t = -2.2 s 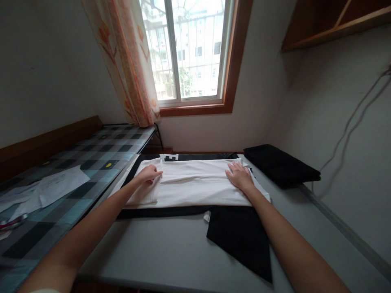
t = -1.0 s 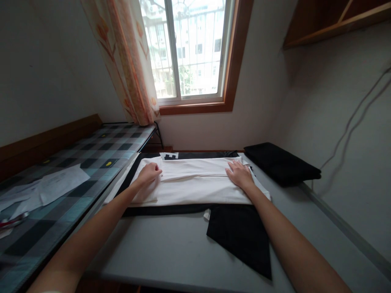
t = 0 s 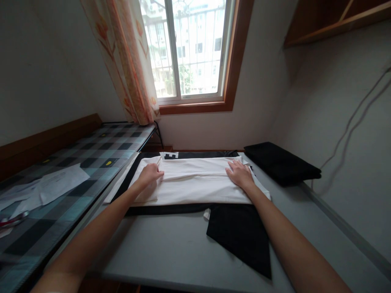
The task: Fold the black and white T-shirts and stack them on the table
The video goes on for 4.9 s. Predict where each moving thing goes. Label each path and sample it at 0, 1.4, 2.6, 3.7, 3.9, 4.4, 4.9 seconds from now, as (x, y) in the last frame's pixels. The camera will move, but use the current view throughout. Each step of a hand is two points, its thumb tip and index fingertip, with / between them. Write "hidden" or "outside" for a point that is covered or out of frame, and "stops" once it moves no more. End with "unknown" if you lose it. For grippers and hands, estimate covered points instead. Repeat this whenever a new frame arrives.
left hand: (162, 173)/(158, 176) (160, 174)/(161, 167) (166, 182)/(165, 174) (169, 173)/(167, 167) (167, 173)/(169, 167) (171, 171)/(172, 172) (177, 169)/(172, 161)

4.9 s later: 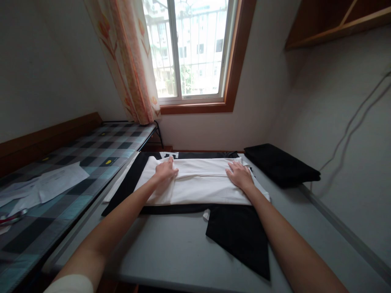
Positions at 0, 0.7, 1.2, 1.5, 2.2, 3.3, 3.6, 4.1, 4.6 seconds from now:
white T-shirt: (198, 181) (197, 180) (198, 181) (197, 180) (198, 181) (185, 183) (180, 181) stops
left hand: (177, 169)/(172, 161) (177, 161)/(177, 158) (165, 168)/(161, 162) (176, 172)/(174, 164) (181, 173)/(179, 167) (185, 159)/(191, 163) (193, 174)/(187, 161) (191, 189)/(197, 176) (195, 180)/(194, 168)

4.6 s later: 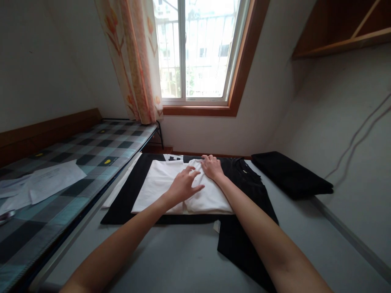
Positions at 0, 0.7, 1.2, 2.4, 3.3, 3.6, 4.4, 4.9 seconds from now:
white T-shirt: (183, 187) (183, 186) (187, 187) (208, 184) stops
left hand: (203, 187)/(202, 174) (221, 223)/(232, 209) (177, 166)/(178, 166) (177, 169)/(173, 166) (177, 170)/(178, 166) (177, 170)/(178, 166) (193, 183)/(193, 173) (194, 185)/(194, 174)
right hand: (202, 161)/(202, 158) (202, 166)/(199, 163) (218, 166)/(220, 171) (233, 169)/(234, 161) (204, 174)/(208, 177) (207, 174)/(209, 177) (211, 166)/(206, 163) (238, 170)/(241, 175)

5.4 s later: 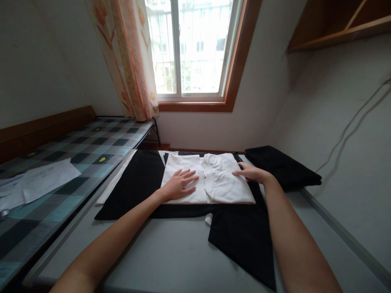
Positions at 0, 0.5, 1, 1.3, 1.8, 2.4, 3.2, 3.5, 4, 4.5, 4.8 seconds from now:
white T-shirt: (205, 179) (183, 181) (181, 180) (181, 178) (180, 180) (182, 180) (181, 179) (205, 170) stops
left hand: (196, 188)/(200, 179) (172, 153)/(181, 160) (175, 160)/(173, 156) (176, 157)/(175, 154) (175, 160)/(171, 156) (182, 164)/(185, 159) (178, 156)/(177, 159) (181, 167)/(177, 163) (203, 185)/(206, 172) (197, 185)/(200, 179) (190, 181)/(196, 181)
right hand: (231, 172)/(232, 166) (196, 167)/(191, 157) (181, 185)/(181, 170) (175, 191)/(174, 171) (177, 185)/(174, 171) (186, 180)/(185, 168) (195, 193)/(196, 161) (226, 157)/(231, 145) (205, 166)/(208, 157) (210, 170)/(211, 163) (208, 167)/(208, 160)

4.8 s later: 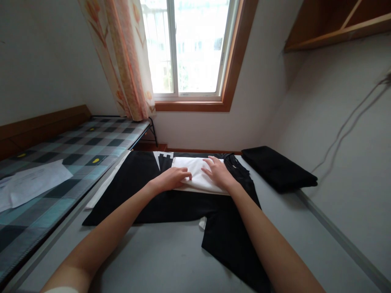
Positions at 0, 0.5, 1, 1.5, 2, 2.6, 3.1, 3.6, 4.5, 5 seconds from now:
white T-shirt: (199, 174) (199, 174) (198, 175) (199, 175) (199, 175) (199, 174) (214, 172) (236, 170) (282, 165) (282, 165)
left hand: (184, 183)/(191, 183) (193, 176)/(195, 167) (190, 179)/(193, 168) (197, 194)/(209, 188) (198, 195)/(208, 187) (198, 193)/(207, 186) (193, 182)/(200, 175) (193, 180)/(198, 177) (195, 183)/(198, 181) (192, 183)/(198, 180)
right hand: (203, 169)/(204, 161) (194, 170)/(196, 161) (205, 170)/(207, 162) (222, 166)/(225, 170) (216, 167)/(218, 169) (216, 167)/(211, 165) (231, 169)/(226, 155) unknown

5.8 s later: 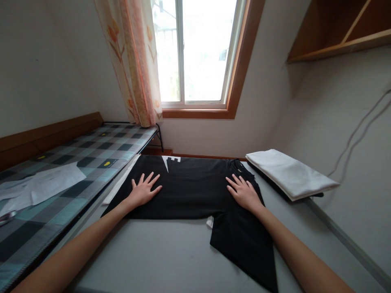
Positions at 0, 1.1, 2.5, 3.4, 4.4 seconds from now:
black T-shirt with white print: (197, 189) (193, 178) stops
left hand: (161, 186)/(160, 175) (162, 180)/(160, 171) (155, 177)/(153, 170) stops

